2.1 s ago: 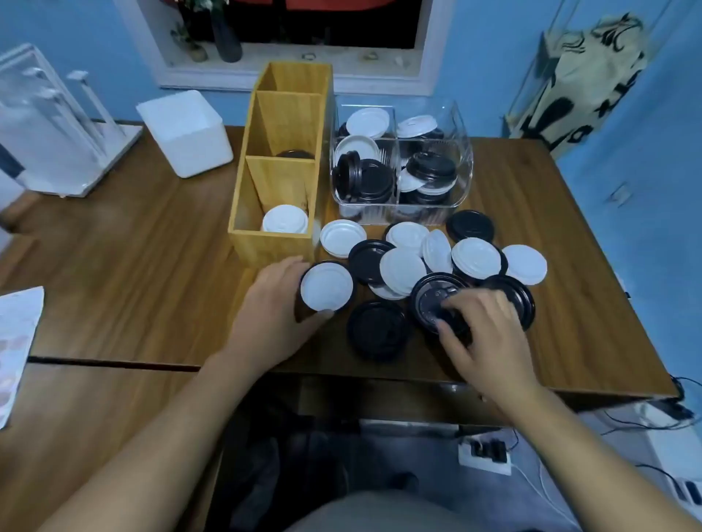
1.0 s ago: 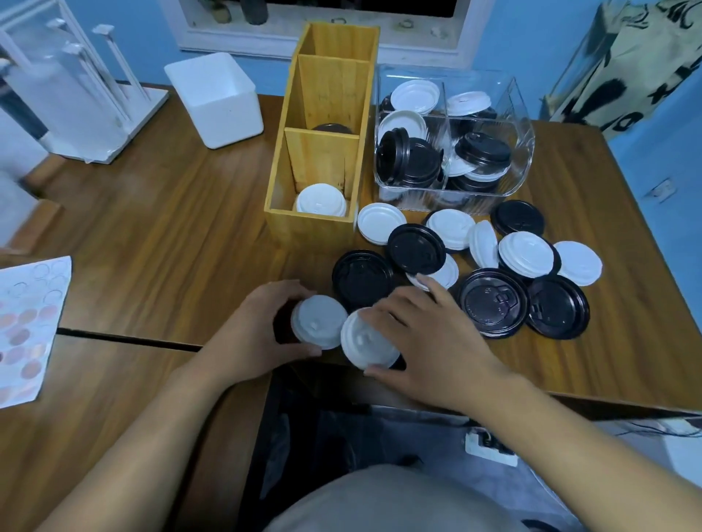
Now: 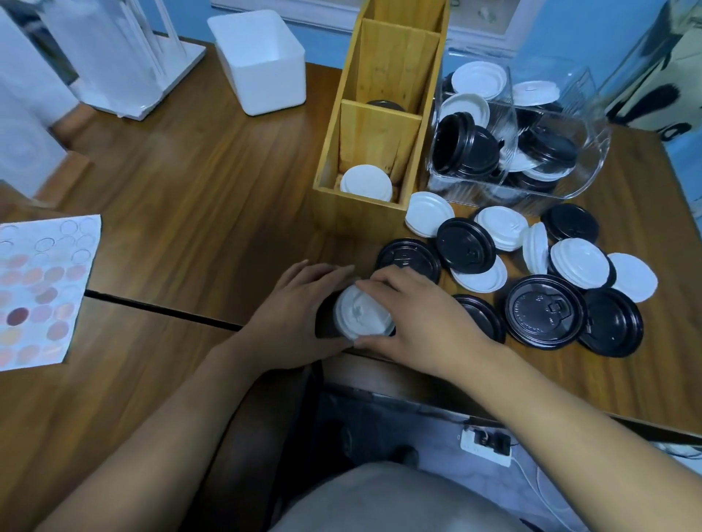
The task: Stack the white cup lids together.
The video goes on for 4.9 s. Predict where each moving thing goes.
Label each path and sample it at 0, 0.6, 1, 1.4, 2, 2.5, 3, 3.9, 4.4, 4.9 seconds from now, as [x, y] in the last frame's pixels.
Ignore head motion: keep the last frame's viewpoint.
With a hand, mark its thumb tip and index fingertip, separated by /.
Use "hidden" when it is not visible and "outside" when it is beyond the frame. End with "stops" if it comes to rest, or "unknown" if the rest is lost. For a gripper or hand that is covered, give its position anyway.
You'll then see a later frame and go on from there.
white cup lid: [363, 313] [361, 309] [361, 308] [361, 306] [361, 306] [361, 306] [361, 306] [341, 302] stops
white cup lid: [483, 275] [483, 275] [483, 275] [486, 275] [490, 274] [494, 273] [436, 296] [394, 315] [405, 311] [398, 303]
black cup lid: [465, 245] [465, 245] [465, 245] [465, 245] [508, 239] [493, 243] stops
left hand: [357, 339]/[352, 266] [357, 336]/[352, 279] [362, 337]/[355, 281] [363, 334]/[354, 272] [372, 339]/[361, 276] [371, 340]/[361, 275] [364, 338]/[357, 276] [341, 333]/[335, 271] [343, 335]/[330, 268] [344, 334]/[330, 268]
right hand: [355, 342]/[360, 283] [348, 339]/[353, 285] [353, 334]/[353, 282] [421, 291]/[430, 261] [485, 288]/[478, 264] [497, 289]/[507, 277] [464, 279]/[456, 268] [396, 341]/[401, 294] [412, 347]/[399, 284] [396, 326]/[400, 278]

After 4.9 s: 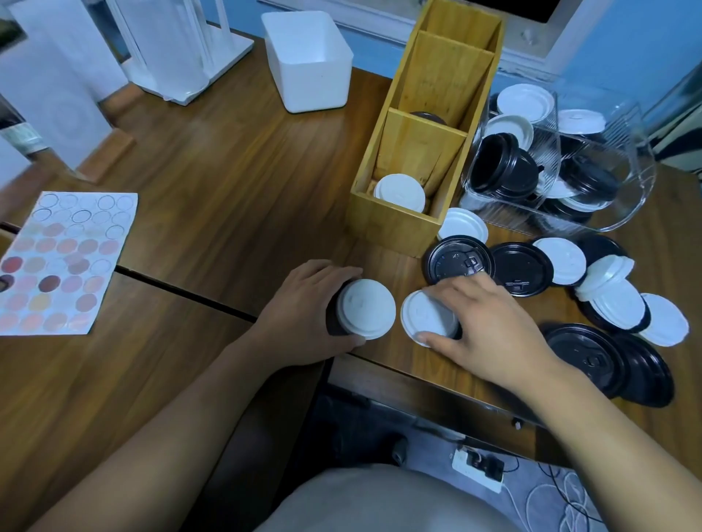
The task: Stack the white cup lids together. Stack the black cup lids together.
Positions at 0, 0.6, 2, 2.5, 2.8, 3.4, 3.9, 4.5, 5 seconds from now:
white cup lid: [429, 317] [427, 305] [353, 309] [386, 296] stops
black cup lid: [457, 261] [457, 261] [457, 261] [464, 259] [461, 276] [441, 313] [451, 317] [452, 323] [443, 324]
black cup lid: [509, 349] [509, 349] [509, 349] [509, 349] [509, 349] [504, 349] [501, 349] [499, 340] [492, 333]
left hand: [364, 341]/[358, 272] [366, 338]/[359, 271] [369, 346]/[361, 280] [371, 336]/[368, 274] [369, 333]/[364, 264] [376, 336]/[368, 263] [454, 339]/[415, 278] [434, 346]/[422, 286] [413, 343]/[427, 280]
right hand: [418, 339]/[426, 291] [422, 334]/[427, 280] [353, 339]/[360, 285] [447, 294]/[468, 227] [437, 304]/[456, 238] [455, 332]/[454, 275] [498, 386]/[489, 302] [517, 341]/[491, 361] [502, 383]/[495, 357]

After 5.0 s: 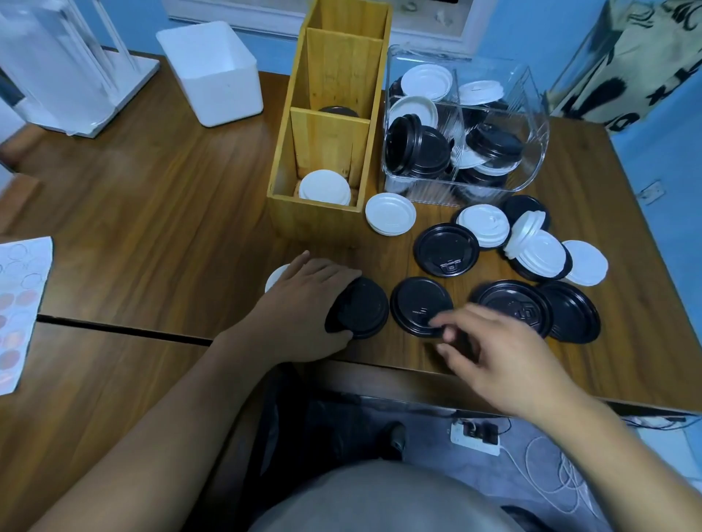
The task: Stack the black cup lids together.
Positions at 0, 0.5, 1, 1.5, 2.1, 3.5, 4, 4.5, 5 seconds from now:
black cup lid: [445, 250] [445, 250] [445, 250] [445, 250] [422, 257] [372, 292] [363, 296] [387, 301] [387, 301]
black cup lid: [421, 306] [422, 306] [361, 301] [358, 304] [362, 297] hidden hidden hidden hidden
black cup lid: [513, 306] [513, 306] [513, 306] [513, 306] [513, 306] [513, 306] [513, 306] [498, 316] [536, 277]
left hand: [355, 331]/[360, 268] [367, 341]/[348, 271] [368, 340]/[346, 266] [367, 336]/[348, 280] [364, 323]/[343, 269] [369, 331]/[339, 256] [366, 330]/[341, 266] [375, 325]/[354, 267] [413, 328]/[389, 265]
right hand: [440, 351]/[429, 328] [414, 332]/[414, 273] [344, 320]/[361, 274] [342, 326]/[357, 280] [426, 280]/[439, 285] [365, 324]/[358, 257] [352, 331]/[349, 267] [488, 358]/[467, 274] [506, 311]/[498, 241]

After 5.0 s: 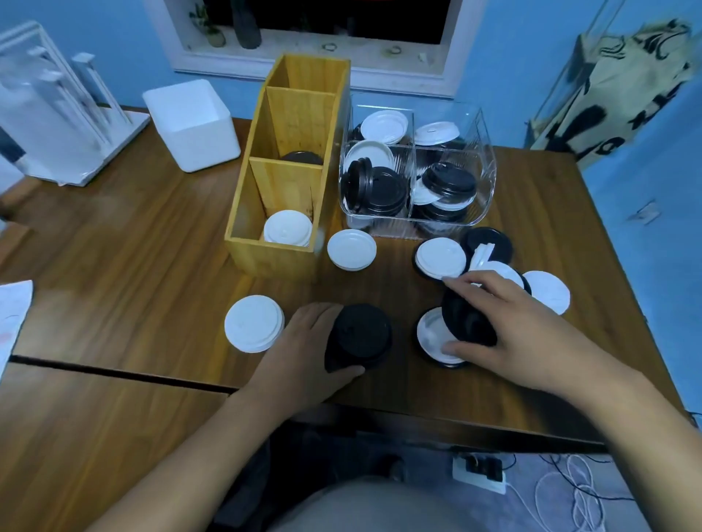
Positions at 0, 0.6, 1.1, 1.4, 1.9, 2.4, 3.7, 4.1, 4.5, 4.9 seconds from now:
black cup lid: [469, 315] [401, 353] [389, 360] [385, 364] [386, 371] [335, 344] [338, 310] stops
white cup lid: [440, 336] [440, 336] [440, 336] [440, 336] [440, 336] [440, 336] [451, 307] [417, 356] [378, 360] [392, 343]
left hand: [365, 365]/[344, 301] [343, 377]/[324, 299] [336, 384]/[324, 303] [337, 382]/[326, 308] [339, 384]/[324, 306] [350, 387]/[326, 302] [361, 355]/[339, 293] [358, 347]/[336, 286] [302, 340]/[284, 286] [264, 354]/[244, 292]
right hand: [445, 348]/[441, 277] [398, 334]/[396, 329] [406, 388]/[383, 340] [377, 386]/[376, 326] [392, 397]/[382, 336] [331, 368]/[337, 313] [472, 333]/[471, 333] [439, 329]/[428, 343] [373, 328]/[367, 329] [405, 360]/[417, 334]

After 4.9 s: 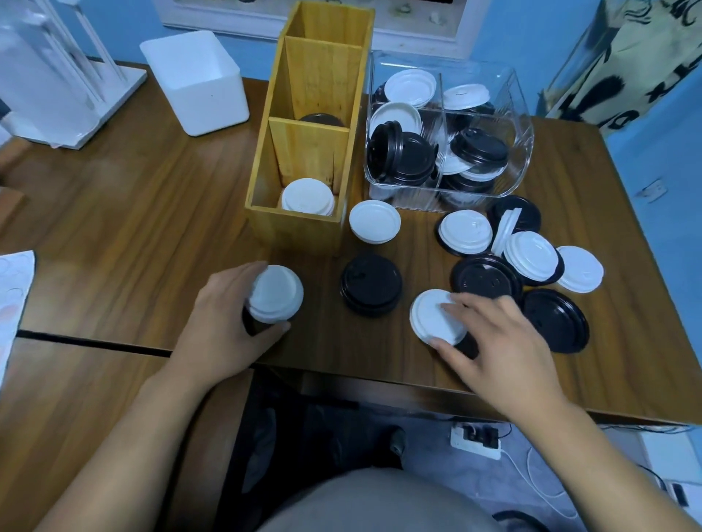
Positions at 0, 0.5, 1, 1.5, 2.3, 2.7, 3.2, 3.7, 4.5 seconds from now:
white cup lid: [274, 293] [329, 320] [329, 327] hidden hidden hidden hidden hidden hidden
black cup lid: [371, 283] [371, 283] [371, 283] [371, 283] [371, 283] [371, 283] [371, 283] [401, 276] [424, 288]
white cup lid: [438, 317] [420, 333] [380, 336] [332, 329] [332, 330] [313, 299] [316, 291] stops
black cup lid: [486, 280] [486, 280] [486, 280] [486, 280] [486, 280] [486, 280] [464, 295] [457, 318] [463, 282]
left hand: [288, 328]/[265, 265] [342, 356]/[322, 286] [338, 360]/[324, 287] [337, 365]/[325, 287] [340, 367]/[329, 295] [316, 328]/[298, 267] [353, 319]/[335, 260] [400, 299]/[390, 255] [443, 322]/[395, 244]
right hand: [438, 335]/[447, 309] [409, 366]/[427, 310] [381, 373]/[381, 302] [336, 361]/[324, 294] [335, 356]/[325, 292] [388, 336]/[387, 299] [474, 320]/[469, 306] [489, 321]/[492, 303] [439, 309]/[443, 251]

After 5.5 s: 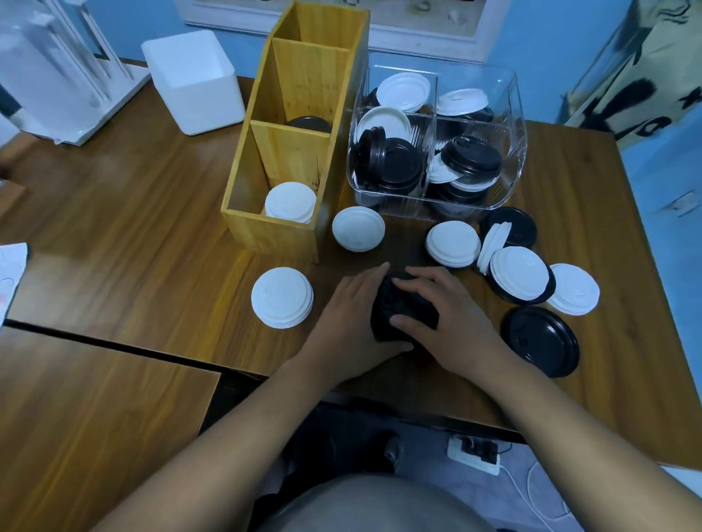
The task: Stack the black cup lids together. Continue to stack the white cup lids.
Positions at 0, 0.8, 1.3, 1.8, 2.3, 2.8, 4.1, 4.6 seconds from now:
black cup lid: [541, 341] [493, 329] [477, 339] [481, 347] [463, 311] [415, 303] [437, 304] hidden
white cup lid: [453, 243] [453, 243] [453, 243] [453, 243] [453, 243] [453, 243] [448, 238] [371, 315]
left hand: [410, 343]/[384, 263] [416, 339]/[396, 269] [417, 341]/[397, 271] [418, 343]/[396, 270] [422, 344]/[396, 265] [420, 344]/[392, 264] [448, 340]/[415, 263] [306, 328]/[285, 272]
right hand: [394, 316]/[394, 278] [520, 335]/[531, 308] [495, 342]/[519, 321] [482, 357]/[511, 302] [462, 353]/[459, 276] [418, 334]/[394, 270] [445, 264]/[444, 206] [377, 344]/[344, 279]

